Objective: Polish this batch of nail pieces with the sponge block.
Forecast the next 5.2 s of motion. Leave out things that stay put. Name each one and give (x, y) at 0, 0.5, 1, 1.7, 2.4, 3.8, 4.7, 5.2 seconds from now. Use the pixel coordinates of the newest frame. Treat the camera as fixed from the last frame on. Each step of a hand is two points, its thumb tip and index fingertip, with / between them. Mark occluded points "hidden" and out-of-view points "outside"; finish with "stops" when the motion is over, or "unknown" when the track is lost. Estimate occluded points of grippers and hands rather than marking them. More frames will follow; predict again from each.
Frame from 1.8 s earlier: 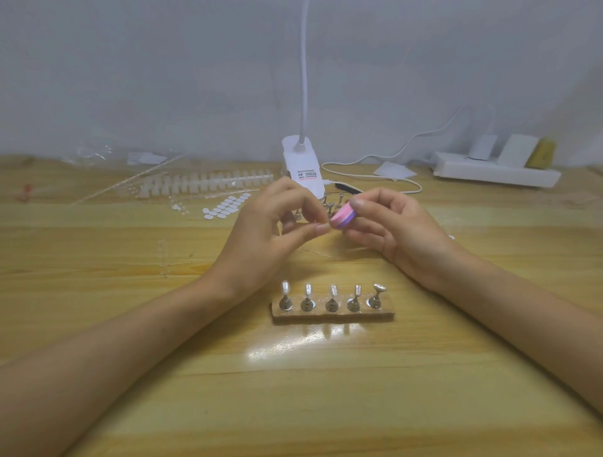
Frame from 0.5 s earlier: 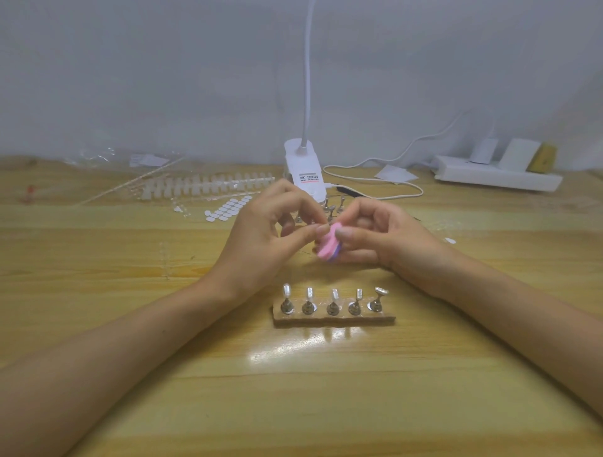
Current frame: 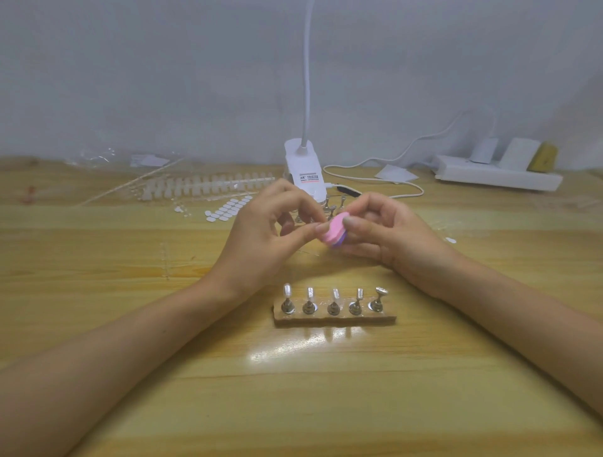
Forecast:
pink and purple sponge buffer block: (336, 230) (342, 226) (344, 222) (333, 238) (332, 247) (332, 240) (341, 228) (366, 242)
right hand: (343, 222)/(341, 220) (349, 218)/(347, 215) (352, 215)/(351, 212) (340, 226)/(341, 222) (338, 226)/(341, 226) (336, 227)/(345, 225) (347, 215)/(357, 213) (362, 221)/(361, 210)

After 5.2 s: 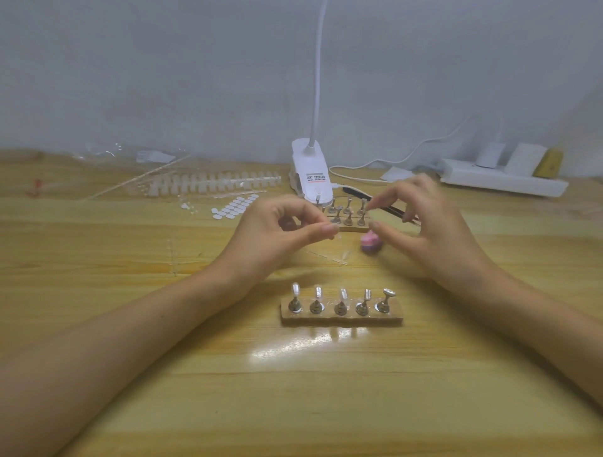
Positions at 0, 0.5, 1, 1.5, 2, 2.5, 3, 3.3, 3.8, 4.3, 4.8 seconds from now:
clear artificial nail tip: (336, 225) (356, 213) (376, 283) (366, 295) stops
clear artificial nail tip: (345, 254) (345, 254) (345, 254) (345, 254) (345, 254) (345, 254) (345, 254) (345, 254) (346, 253) (356, 223) (355, 229)
thin clear plastic nail-tip strip: (329, 258) (329, 258) (329, 258) (329, 258) (329, 258) (329, 258) (329, 258) (324, 266) (327, 265) (334, 236) (325, 250)
left hand: (344, 226)/(333, 234) (360, 215)/(351, 227) (397, 338)/(381, 252) (393, 300)/(383, 246) (379, 296)/(378, 244) (380, 300)/(384, 238) (340, 240)/(341, 229) (319, 259)/(309, 247) (323, 257)/(319, 256) (331, 234)/(327, 235) (322, 249)/(313, 242)
right hand: (369, 222)/(368, 211) (350, 229)/(348, 211) (368, 300)/(375, 274) (361, 312)/(366, 293) (361, 310)/(368, 298) (365, 284)/(354, 268) (384, 235)/(375, 240) (336, 265)/(341, 246) (345, 256)/(351, 250) (354, 223)/(365, 224) (351, 230)/(361, 232)

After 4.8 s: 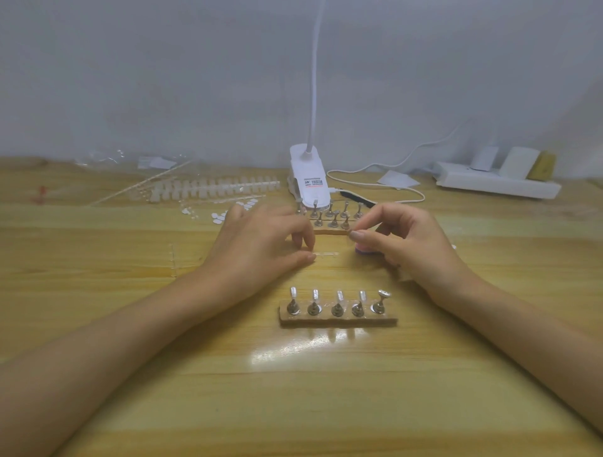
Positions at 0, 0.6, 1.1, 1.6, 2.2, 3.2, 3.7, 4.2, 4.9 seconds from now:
pink and purple sponge buffer block: (367, 249) (369, 249) (371, 248) (344, 242) (334, 256) (342, 239) (346, 231) stops
clear artificial nail tip: (351, 233) (337, 241) (326, 233) (328, 235) stops
left hand: (320, 252)/(311, 245) (343, 251)/(333, 240) (327, 230)/(319, 235) (328, 234)/(323, 239) (327, 238)/(324, 240) (330, 239)/(324, 238) (330, 240)/(326, 242) stops
right hand: (347, 233)/(357, 235) (335, 241)/(342, 239) (361, 256)/(371, 244) (339, 245)/(333, 236) (334, 244)/(346, 237) (340, 231)/(348, 229) (345, 227)/(352, 225) stops

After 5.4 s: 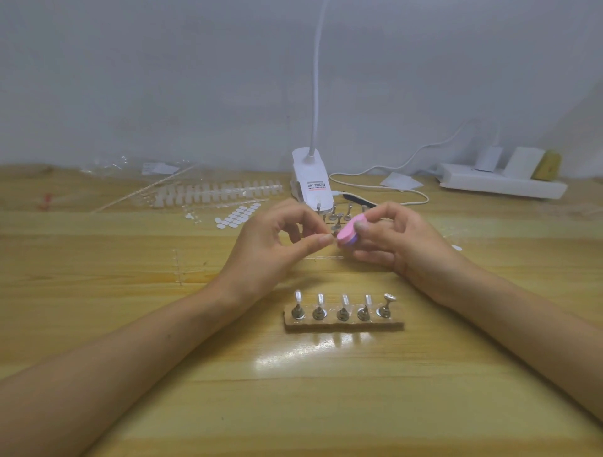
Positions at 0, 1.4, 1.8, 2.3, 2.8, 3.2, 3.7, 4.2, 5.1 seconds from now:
pink and purple sponge buffer block: (351, 231) (349, 233) (337, 250) (342, 243) (350, 231) (345, 239) (349, 232) (351, 228) (340, 248)
right hand: (350, 228)/(355, 227) (351, 236)/(359, 227) (341, 246)/(349, 238) (347, 239)/(352, 232) (352, 232)/(358, 228) (350, 234)/(354, 230) (351, 229)/(359, 227) (354, 228)/(359, 225) (344, 238)/(350, 232)

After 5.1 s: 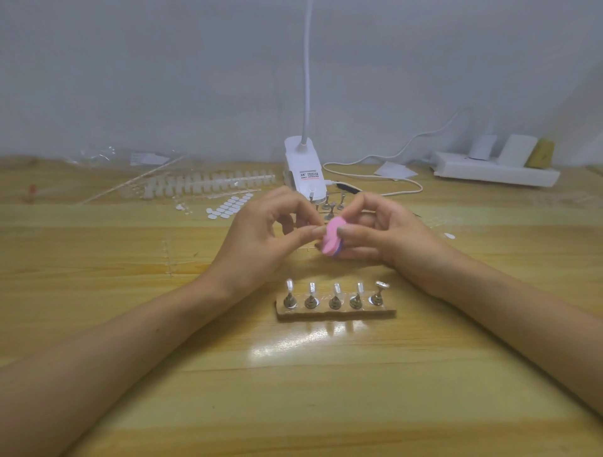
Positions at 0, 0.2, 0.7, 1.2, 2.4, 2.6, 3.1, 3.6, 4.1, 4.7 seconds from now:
pink and purple sponge buffer block: (333, 236) (332, 242) (339, 231) (340, 232) (343, 228) (338, 237) (345, 218) (347, 217) (344, 218) (332, 242)
right hand: (336, 226)/(342, 220) (334, 227)/(340, 225) (342, 219)/(343, 219) (340, 222)/(340, 222) (346, 218)/(340, 215) (340, 225)/(335, 221) (351, 214)/(343, 209) (351, 212)/(345, 209) (351, 214)/(347, 211) (338, 226)/(340, 222)

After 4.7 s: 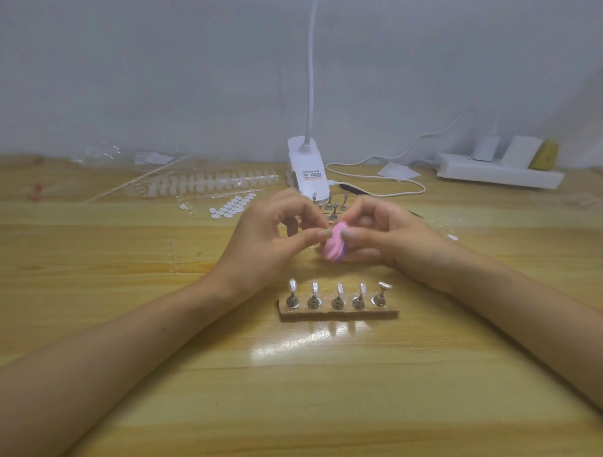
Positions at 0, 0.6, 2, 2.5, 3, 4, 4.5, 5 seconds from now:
pink and purple sponge buffer block: (335, 242) (346, 222) (338, 242) (344, 231) (341, 246) (338, 241) (339, 231) (338, 236)
right hand: (341, 226)/(343, 222) (354, 215)/(353, 212) (342, 225)/(341, 223) (345, 217)/(346, 217) (337, 224)/(342, 227) (341, 222)/(336, 217) (348, 219)/(333, 201) (348, 222)/(330, 200)

